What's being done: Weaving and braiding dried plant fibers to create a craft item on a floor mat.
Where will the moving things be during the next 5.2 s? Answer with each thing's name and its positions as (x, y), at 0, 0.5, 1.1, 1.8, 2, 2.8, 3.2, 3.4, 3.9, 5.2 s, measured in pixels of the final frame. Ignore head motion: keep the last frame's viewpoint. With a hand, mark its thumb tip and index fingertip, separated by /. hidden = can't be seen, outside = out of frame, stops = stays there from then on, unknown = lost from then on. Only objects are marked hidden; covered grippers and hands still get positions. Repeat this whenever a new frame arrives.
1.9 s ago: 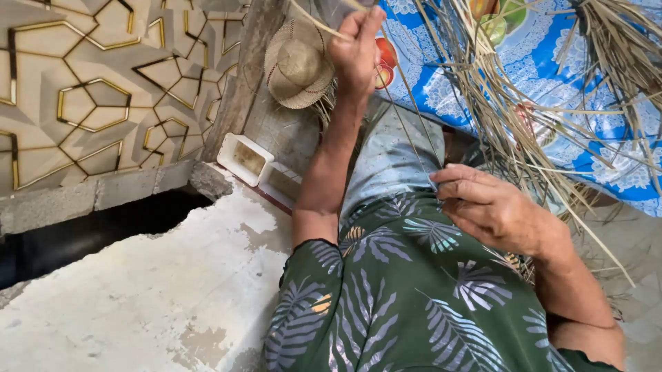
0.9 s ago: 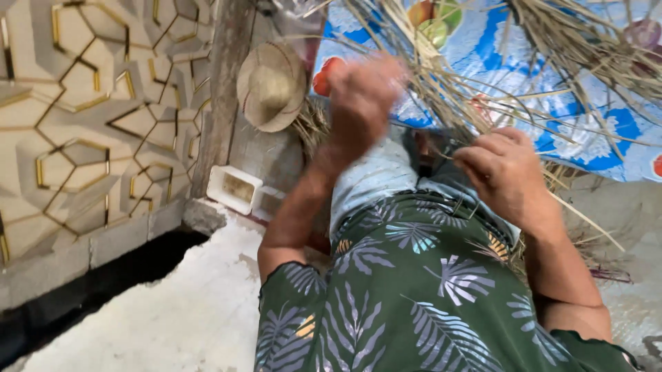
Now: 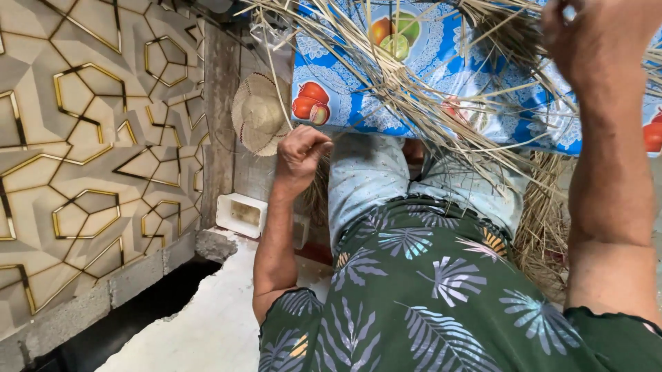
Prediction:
left hand: (334, 144)/(327, 148) (380, 89)/(380, 84) (372, 89)/(374, 92) (373, 87)/(377, 83) (375, 84)/(378, 83) (379, 83)/(379, 82) (377, 82)/(377, 84) (374, 82)/(376, 84) (374, 81)/(376, 84) (368, 85)/(369, 80)
right hand: outside/(568, 10) (409, 109)/(413, 100) (400, 91)/(394, 86) (380, 94)/(384, 94) (379, 100)/(388, 98) (392, 82)/(394, 76) (389, 90)/(393, 93) (394, 98)/(391, 101) (382, 84)/(388, 88) (372, 87)/(367, 90)

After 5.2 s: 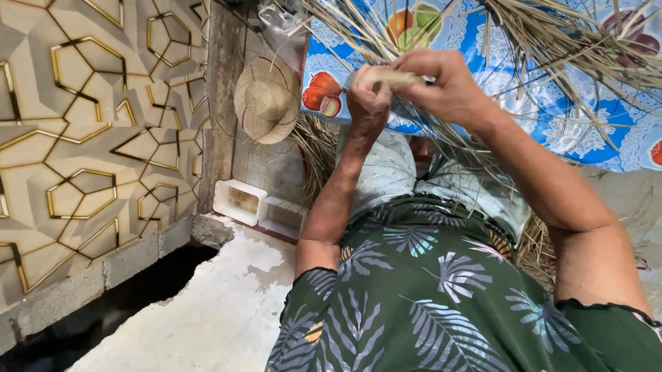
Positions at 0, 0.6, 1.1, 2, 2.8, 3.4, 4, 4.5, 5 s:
large bundle of dried fibers: (525, 23) (525, 23) (525, 23) (525, 23) (525, 23) (525, 23) (525, 23) (525, 23) outside
left hand: (385, 80)/(386, 74) (393, 74)/(390, 75) (393, 72)/(391, 78) (389, 61)/(383, 81) (406, 75)/(400, 78) (305, 57)/(273, 58) (391, 79)/(385, 87) (380, 75)/(378, 76) (451, 90)/(452, 77)
right hand: (393, 83)/(388, 86) (407, 85)/(410, 86) (405, 71)/(399, 83) (406, 76)/(422, 77) (403, 127)/(425, 69) (418, 108)/(417, 79) (410, 107)/(410, 83) outside outside

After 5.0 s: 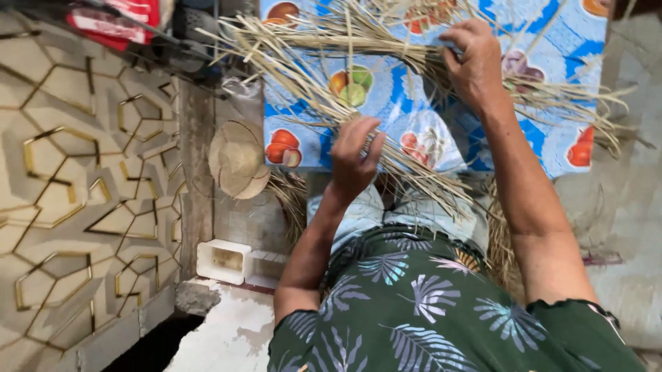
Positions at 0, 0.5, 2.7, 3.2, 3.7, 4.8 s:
left hand: (382, 132)/(380, 123) (345, 75)/(345, 77) (190, 30)/(188, 25) unknown
right hand: (443, 45)/(441, 36) (397, 45)/(405, 41) (402, 36)/(404, 40) (408, 40)/(409, 42) (404, 49)/(406, 43) (398, 127)/(397, 124)

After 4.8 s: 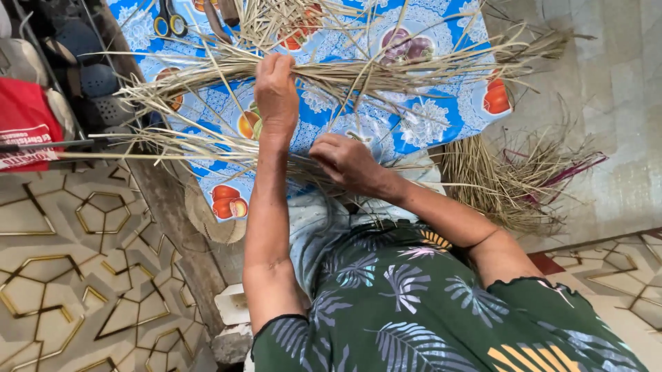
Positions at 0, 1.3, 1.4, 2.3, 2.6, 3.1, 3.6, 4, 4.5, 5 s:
large bundle of dried fibers: (295, 72) (305, 76) (306, 77) (308, 79) (307, 77) (303, 78) (307, 76) (307, 76) (310, 78) (320, 75)
single dried fiber strand: hidden hidden hidden hidden hidden hidden hidden hidden (426, 106) (381, 116)
left hand: (288, 70)/(292, 60) (285, 82)/(294, 68) (285, 82)/(293, 67) (287, 85)/(295, 69) (287, 84)/(295, 68) (285, 84)/(292, 69) (296, 90)/(293, 68) (326, 154)/(331, 147) (335, 104)/(307, 64) (358, 102)/(332, 70)
right hand: (314, 157)/(312, 154) (549, 86)/(545, 97) (535, 88)/(525, 99) (608, 40)/(612, 42) (600, 39)/(604, 53) (631, 128)/(631, 133) unknown

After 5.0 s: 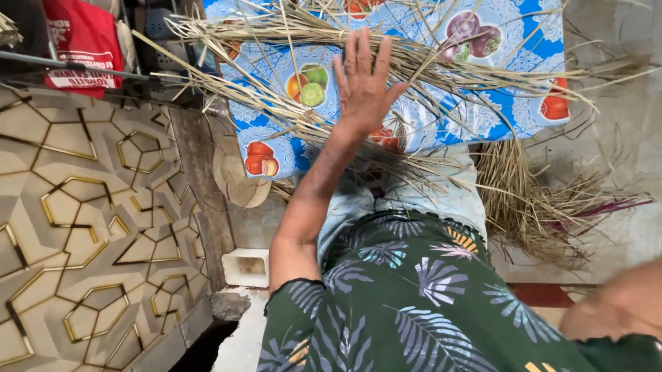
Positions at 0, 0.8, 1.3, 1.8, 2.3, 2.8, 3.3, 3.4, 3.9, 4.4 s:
large bundle of dried fibers: (378, 48) (366, 59) stops
single dried fiber strand: (433, 97) (350, 98) (276, 143) (335, 149) (313, 184) (302, 152) (309, 157) (311, 158) (318, 164) (350, 165)
left hand: (409, 83)/(391, 44) (300, 132)/(310, 134) (102, 245)/(99, 252) (322, 151)/(319, 154) (262, 148)/(273, 146) (179, 125)/(182, 142) unknown

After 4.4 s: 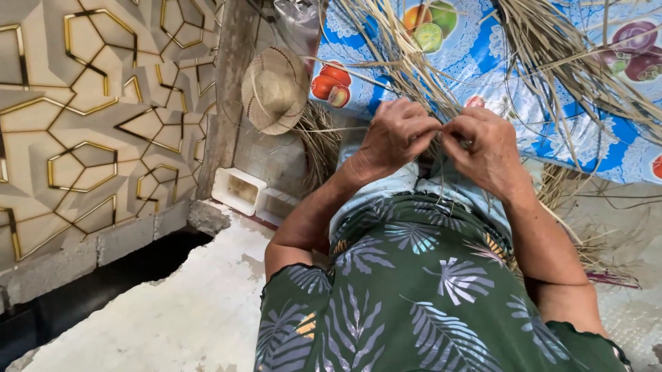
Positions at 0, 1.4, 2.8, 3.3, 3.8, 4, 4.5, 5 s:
single dried fiber strand: (441, 129) (439, 111) (395, 84) (435, 131) (404, 139) (390, 114) (406, 123) (434, 158)
left hand: (434, 129)/(438, 130) (240, 84)/(240, 75) (212, 110)/(210, 122) (438, 134)/(432, 126) (345, 59)/(349, 77) (275, 15)/(279, 32) (241, 5)/(229, 13) (427, 144)/(447, 135)
right hand: (440, 133)/(445, 137) (584, 135)/(587, 139) outside (443, 132)/(438, 126) (461, 178)/(457, 173) (527, 192)/(514, 187) (567, 208)/(560, 202) (446, 168)/(440, 166)

